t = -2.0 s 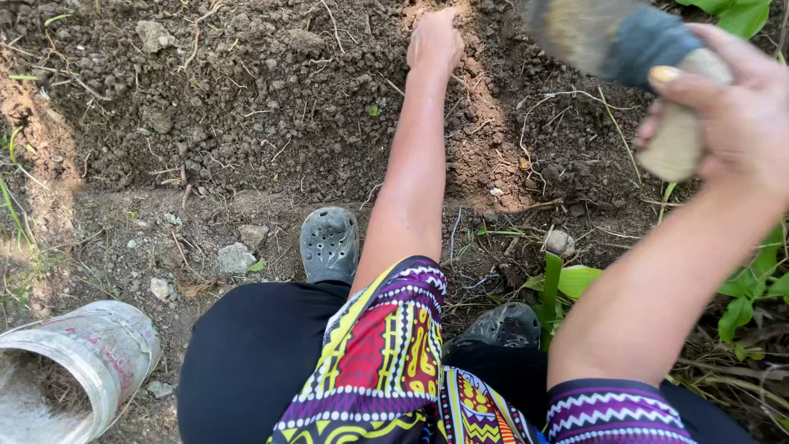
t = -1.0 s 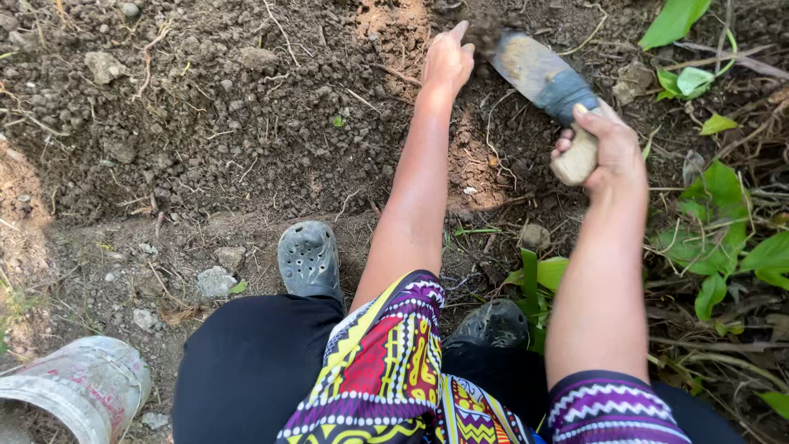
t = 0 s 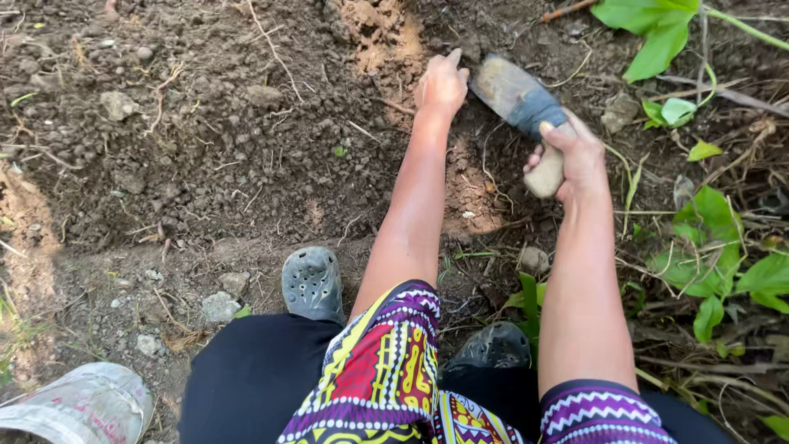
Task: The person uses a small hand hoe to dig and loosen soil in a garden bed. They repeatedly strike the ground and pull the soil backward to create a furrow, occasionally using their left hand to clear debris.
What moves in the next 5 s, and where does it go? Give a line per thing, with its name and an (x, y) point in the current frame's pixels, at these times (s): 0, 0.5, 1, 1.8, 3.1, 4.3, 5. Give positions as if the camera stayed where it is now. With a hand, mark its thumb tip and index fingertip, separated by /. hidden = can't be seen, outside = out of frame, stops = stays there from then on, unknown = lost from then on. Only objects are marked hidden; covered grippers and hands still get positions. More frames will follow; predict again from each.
hand hoe blade with wrapped wooden handle: (533, 111) (544, 54) (489, 73) (452, 70) (486, 102) (652, 85) (611, 74)
left hand: (459, 68)/(453, 48) (380, 51)/(378, 28) (389, 50)/(389, 24) (397, 43)/(399, 11) (374, 77)/(362, 48) (437, 79)/(444, 61) (455, 81)/(449, 55)
right hand: (547, 123)/(558, 94) (545, 78)/(560, 19) (503, 101)/(515, 61) (458, 87)/(473, 53) (512, 129)/(513, 103) (655, 113)/(679, 41) (631, 111)/(654, 55)

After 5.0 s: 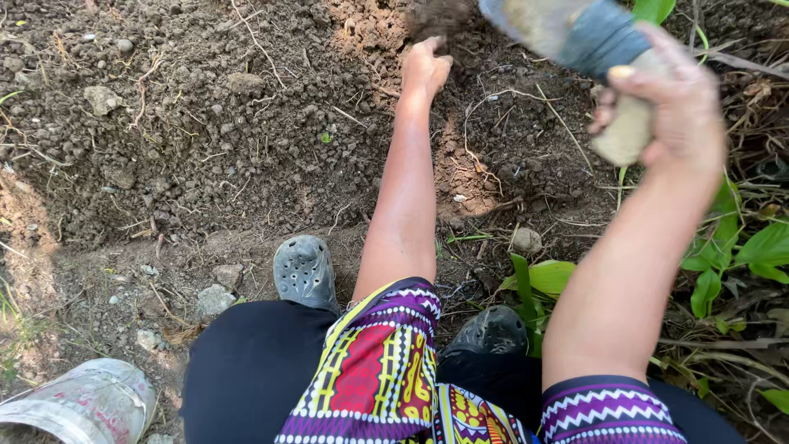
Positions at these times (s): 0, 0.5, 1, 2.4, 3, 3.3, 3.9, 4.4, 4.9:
hand hoe blade with wrapped wooden handle: (598, 39) (594, 82) (610, 71) (587, 80) (622, 57) (588, 66) (534, 66) (677, 55) (540, 98)
left hand: (445, 61)/(439, 35) (482, 50)/(479, 29) outside (515, 7)/outside (478, 2)/outside (508, 26)/(517, 4) outside outside (436, 47)/(448, 29)
right hand: (619, 76)/(642, 16) (601, 126)/(628, 63) (609, 102)/(635, 51) (591, 101)/(620, 56) (605, 84)/(630, 17) (585, 99)/(608, 54) (531, 99)/(555, 50) (655, 79)/(719, 27) (534, 120)/(553, 69)

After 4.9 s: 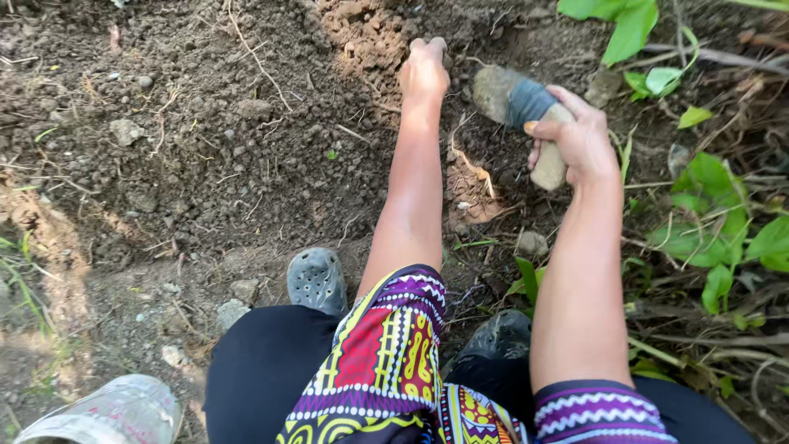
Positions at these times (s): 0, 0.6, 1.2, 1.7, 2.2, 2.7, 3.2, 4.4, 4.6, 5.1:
hand hoe blade with wrapped wooden handle: (528, 105) (451, 96) (422, 79) (548, 82) (661, 83) (677, 118) (633, 153) (735, 178) (632, 183) (635, 159)
left hand: (426, 63)/(437, 45) (394, 59)/(386, 69) (357, 70)/(359, 67) (428, 63)/(426, 51) (443, 102)/(454, 88) (484, 125)/(492, 99) (483, 137)/(497, 122) (490, 122)/(508, 102) (523, 124)/(527, 112) (516, 121)/(525, 88)
right hand: (524, 126)/(538, 76) (461, 118)/(459, 52) (428, 104)/(430, 41) (546, 105)/(554, 42) (655, 109)/(656, 101) (663, 168)/(671, 125) (642, 191)/(644, 131) (684, 219)/(687, 166) (645, 213)/(642, 160) (647, 196)/(647, 140)

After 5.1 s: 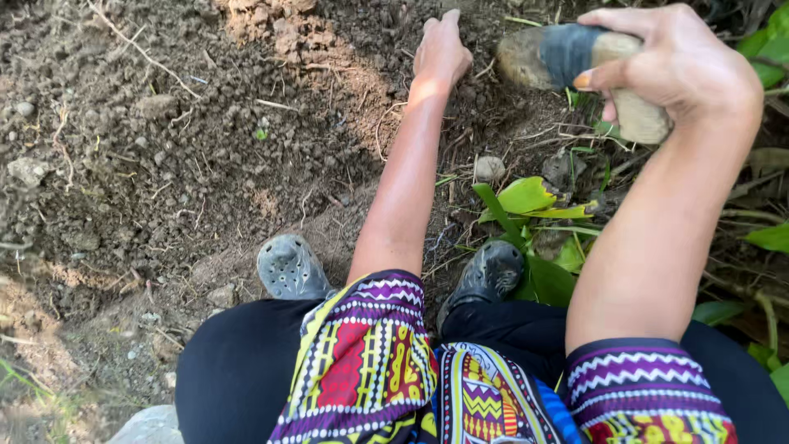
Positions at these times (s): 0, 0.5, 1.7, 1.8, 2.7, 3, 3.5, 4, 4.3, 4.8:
hand hoe blade with wrapped wooden handle: (571, 57) (560, 64) outside outside outside outside outside outside outside (557, 28)
left hand: (453, 51)/(454, 11) (451, 45)/(460, 31) (438, 40)/(437, 1) (436, 39)/outside (433, 37)/(433, 21) (427, 32)/outside (432, 25)/outside (433, 24)/outside (429, 28)/(421, 1) (441, 47)/outside
right hand: (589, 93)/(579, 32) (575, 96)/(568, 44) (592, 60)/outside (619, 35)/outside (559, 56)/outside (551, 22)/outside (538, 8)/outside outside (522, 42)/outside (581, 77)/outside

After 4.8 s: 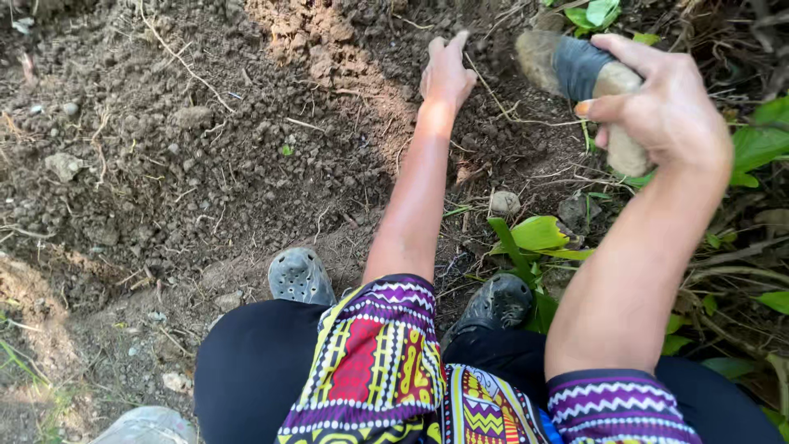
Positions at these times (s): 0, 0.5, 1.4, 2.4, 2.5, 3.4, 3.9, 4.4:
hand hoe blade with wrapped wooden handle: (579, 70) (567, 90) (584, 63) (512, 85) (508, 82) (557, 54) (517, 18) (505, 91)
left hand: (462, 76)/(461, 31) (468, 87)/(461, 34) (450, 97)/(442, 50) (413, 115)/(402, 61) (406, 114)/(400, 70) (398, 98)/(394, 58) (370, 101)/(363, 81) (411, 103)/(399, 59)
right hand: (600, 119)/(609, 46) (574, 130)/(579, 70) (592, 86)/(588, 33) (529, 111)/(519, 65) (540, 97)/(529, 46) (561, 79)/(532, 33) (550, 48)/(538, 38) (528, 79)/(518, 70)

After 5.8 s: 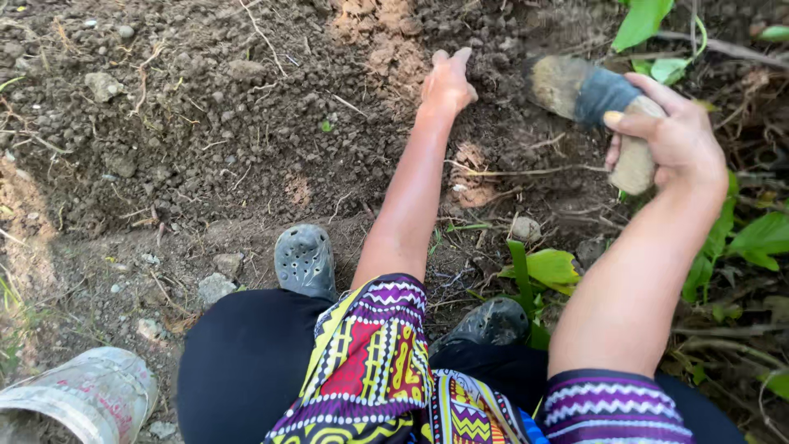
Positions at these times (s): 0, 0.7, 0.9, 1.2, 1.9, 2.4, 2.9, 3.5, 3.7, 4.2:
hand hoe blade with wrapped wooden handle: (602, 99) (526, 101) (496, 74) (676, 37) (689, 81) (729, 65) (694, 55) (703, 56) (625, 83) (643, 55)
left hand: (466, 95)/(464, 48) (444, 81)/(451, 46) (432, 77)/(434, 48) (453, 66)/(461, 41) (494, 81)/(508, 44) (492, 78)/(509, 43) (498, 80)/(510, 49) (498, 75)/(510, 40) (496, 80)/(508, 44) (488, 59)/(493, 44)
right hand: (605, 116)/(618, 64) (533, 108)/(545, 75) (502, 102)/(517, 47) (662, 92)/(674, 27) (680, 124)/(701, 55) (725, 124)/(768, 30) (690, 116)/(726, 32) (684, 115)/(731, 16) (617, 107)/(645, 32) (631, 77)/outside

